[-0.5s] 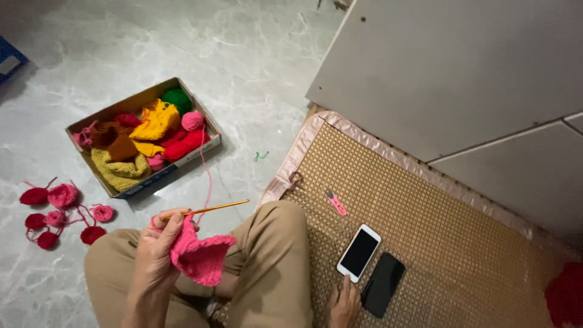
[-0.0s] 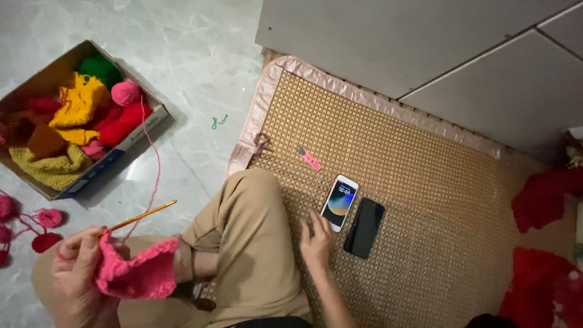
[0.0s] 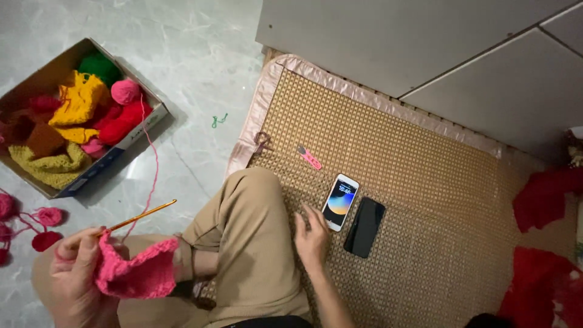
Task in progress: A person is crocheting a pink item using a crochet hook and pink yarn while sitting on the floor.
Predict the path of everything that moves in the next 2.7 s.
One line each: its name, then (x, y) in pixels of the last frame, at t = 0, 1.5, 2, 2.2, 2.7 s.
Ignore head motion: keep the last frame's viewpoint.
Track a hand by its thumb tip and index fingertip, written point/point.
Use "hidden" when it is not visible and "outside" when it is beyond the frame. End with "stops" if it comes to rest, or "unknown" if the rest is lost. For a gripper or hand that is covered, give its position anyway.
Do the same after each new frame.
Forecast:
pink crochet piece: (137, 272) (135, 227) (130, 228) (129, 217) (108, 238)
gold crochet hook: (136, 218) (149, 182) (144, 212) (139, 211) (151, 185)
left hand: (90, 241)/(99, 232) (108, 224)/(69, 183) (131, 217)/(71, 184) (122, 222)/(68, 185) (108, 239)/(61, 188)
right hand: (296, 218)/(302, 206) (156, 182)/(140, 182) (124, 215)/(115, 209) (129, 220)/(125, 205) (157, 178)/(147, 184)

